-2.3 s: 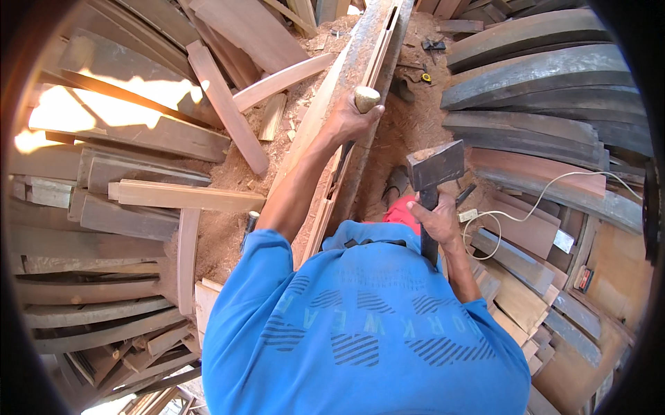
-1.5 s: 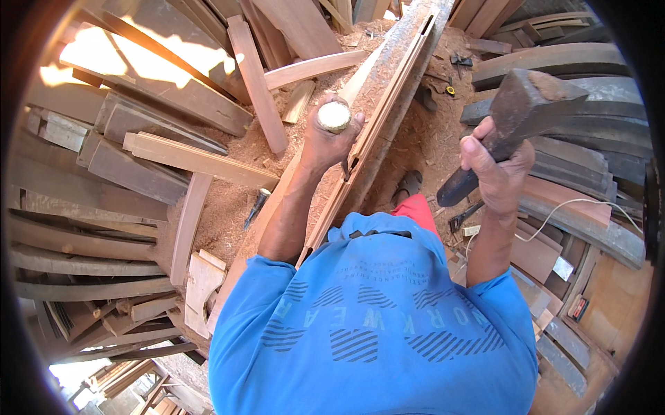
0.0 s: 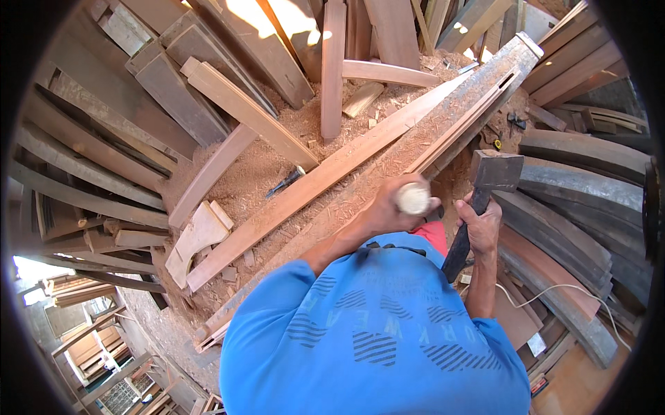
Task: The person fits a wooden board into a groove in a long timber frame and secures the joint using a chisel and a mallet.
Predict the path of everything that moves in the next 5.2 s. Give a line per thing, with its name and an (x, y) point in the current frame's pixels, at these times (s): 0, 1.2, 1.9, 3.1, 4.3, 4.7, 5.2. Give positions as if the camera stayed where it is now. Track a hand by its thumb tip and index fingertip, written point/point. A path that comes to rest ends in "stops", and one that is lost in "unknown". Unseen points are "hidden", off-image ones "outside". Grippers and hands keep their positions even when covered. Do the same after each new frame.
dark hatchet-shaped mallet: (481, 199) (482, 210) (505, 206) (498, 204) (446, 216) (456, 201) (484, 130)
chisel with pale wooden handle: (412, 201) (276, 188) stops
long grooved timber with mortises: (400, 187) (402, 168) (430, 206) (415, 194) (392, 191) (398, 182) (387, 201)
left hand: (433, 208)/(425, 198) (360, 208)/(360, 182) (390, 215)/(406, 203) (373, 221)/(386, 215) (378, 213)/(375, 194) (379, 206)/(381, 189) (425, 181)/(424, 167)
right hand: (458, 201)/(466, 202) (466, 208)/(467, 214) (497, 213)/(511, 201) (484, 203)/(496, 197) (437, 224)/(444, 234) (446, 207)/(451, 216) (477, 131)/(483, 144)

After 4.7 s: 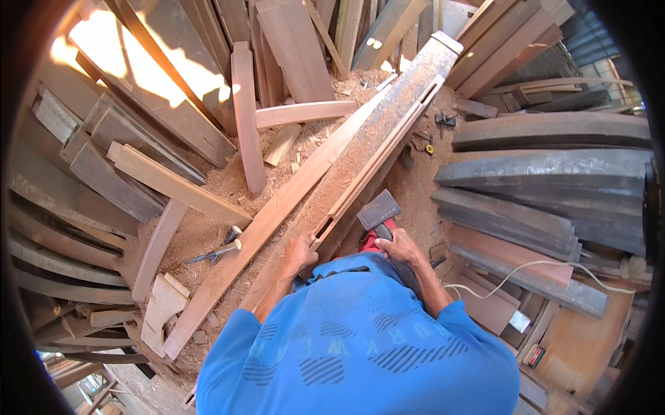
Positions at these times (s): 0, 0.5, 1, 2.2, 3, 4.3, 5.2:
dark hatchet-shaped mallet: (386, 233) (400, 157) (331, 147) (295, 175) stops
long grooved timber with mortises: (327, 225) (322, 244) (302, 232) (360, 178) (362, 192) (399, 146) (399, 146)
wide wooden board with tenon ends: (295, 52) (295, 52) (295, 52) (295, 52) (301, 45) (317, 20) outside
left hand: (313, 253)/(312, 235) (354, 217)/(351, 203) (364, 298)/(381, 233) (381, 174)/(361, 159) (378, 193)/(372, 185) (367, 37)/(341, 32) (468, 20)/(430, 11)
right hand: (376, 242)/(384, 248) (392, 161)/(402, 171) (319, 151)/(320, 155) (322, 55)/(325, 53) (314, 36)/(312, 35) (494, 51)/(482, 47) outside

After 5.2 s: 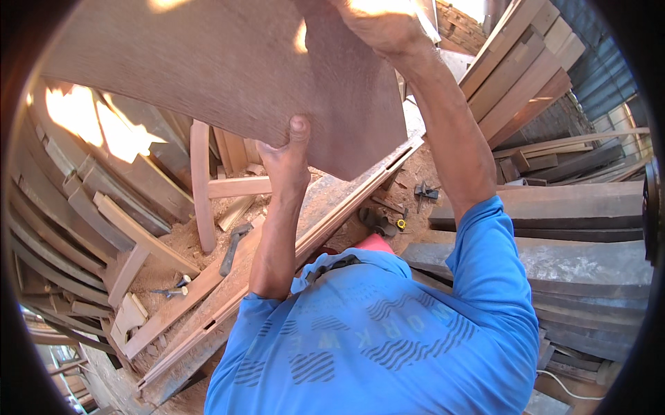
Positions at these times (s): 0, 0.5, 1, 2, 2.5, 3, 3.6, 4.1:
long grooved timber with mortises: (303, 247) (303, 247) (303, 247) (303, 247) (303, 247) (303, 247) (300, 217) (299, 213)
wide wooden board with tenon ends: (260, 67) (373, 51) (377, 55) (398, 54) (392, 54) (410, 48) (414, 51) (402, 52)
left hand: (302, 118)/(287, 105) (403, 96)/(379, 89) (405, 98)/(387, 98) (421, 109)/(406, 104) (420, 116)/(407, 109) (370, 201)/(353, 179) (342, 202)/(333, 183) (362, 180)/(358, 167)
right hand: outside (451, 7)/(428, 1) (441, 25)/(420, 18) (461, 45)/(435, 42) (460, 54)/(437, 48) (477, 25)/(454, 20) (456, 13)/(444, 10) (451, 14)/(427, 6)

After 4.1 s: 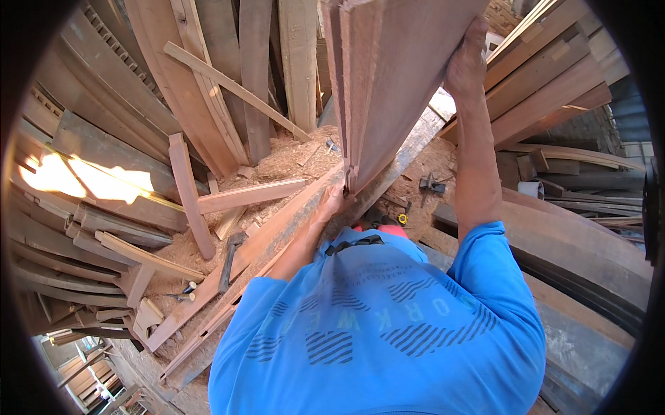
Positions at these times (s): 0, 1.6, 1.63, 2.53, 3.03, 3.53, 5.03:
long grooved timber with mortises: (279, 254) (287, 247) (288, 245) (291, 213) (291, 213) (313, 214) (292, 247)
wide wooden board with tenon ends: (395, 83) (482, 142) (485, 150) (479, 187) (479, 185) (481, 174) (389, 80)
left hand: (352, 201)/(349, 184) (362, 200)/(354, 186) (363, 201)/(355, 186) (321, 167)/(329, 159) (352, 154)/(363, 155) (361, 191)/(373, 175) (354, 191)/(345, 180)
right hand: (488, 23)/outside (525, 7)/(528, 24) (535, 15)/(539, 32) (576, 20)/(562, 17) (584, 30)/(569, 25) (570, 26)/(558, 25) (496, 39)/(470, 52)

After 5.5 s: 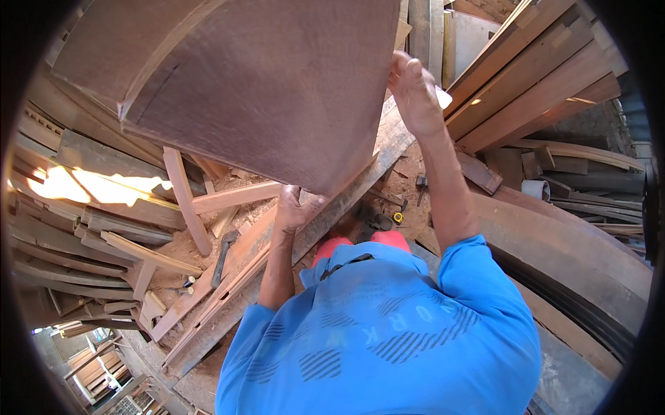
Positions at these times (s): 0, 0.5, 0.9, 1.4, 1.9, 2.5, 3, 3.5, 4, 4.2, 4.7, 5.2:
dark hatchet-shaped mallet: (222, 254) (222, 254) (222, 254) (222, 254) (222, 254) (222, 254) (222, 254) (222, 254) (222, 254) (222, 254) (222, 254) (205, 237)
long grooved timber with mortises: (262, 259) (261, 264) (261, 264) (269, 249) (265, 253) (263, 259) (259, 279) stops
wide wooden board with tenon ends: (275, 88) (246, 107) (257, 100) (274, 96) (275, 95) (190, 109) (159, 160) (173, 183) (189, 175) (197, 167) (202, 171) (202, 171)
left hand: (328, 195)/(317, 176) (324, 183)/(307, 168) (325, 190)/(312, 176) (331, 194)/(325, 181) (319, 207)/(307, 198) (318, 204)/(295, 181) (169, 195)/(171, 168) (164, 209)/(167, 201) (176, 188)/(180, 189) (178, 183)/(181, 182) (235, 272)/(230, 272) (222, 269)/(219, 263)
right hand: (414, 66)/(374, 61) (355, 164)/(347, 164) (397, 103)/(390, 96) (361, 79)/(342, 64) (362, 85)/(341, 67) outside/(296, 4) (187, 129)/(214, 102) (190, 175)/(203, 162) (196, 165)/(207, 155) (204, 158)/(215, 144) (279, 149)/(289, 154) (243, 244)/(248, 232)

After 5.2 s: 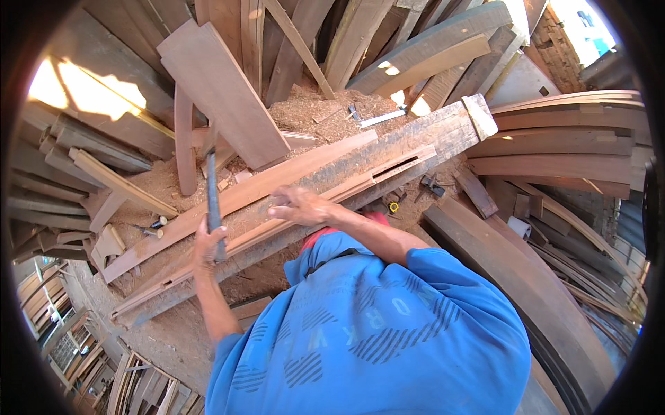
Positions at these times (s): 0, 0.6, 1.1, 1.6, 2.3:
dark hatchet-shaped mallet: (212, 182) (327, 175) (241, 248) (238, 244) (288, 257)
chisel with pale wooden handle: (149, 230) (149, 230) (149, 230) (151, 232) (209, 217)
left hand: (227, 228)/(220, 218) (250, 232)/(233, 214) (168, 230)/(157, 225) (174, 226)/(168, 218) (213, 215)/(207, 206)
right hand: (273, 207)/(275, 190) (316, 191)/(324, 195) (242, 264)/(250, 260) (237, 260)/(246, 257) (282, 274)/(292, 275)

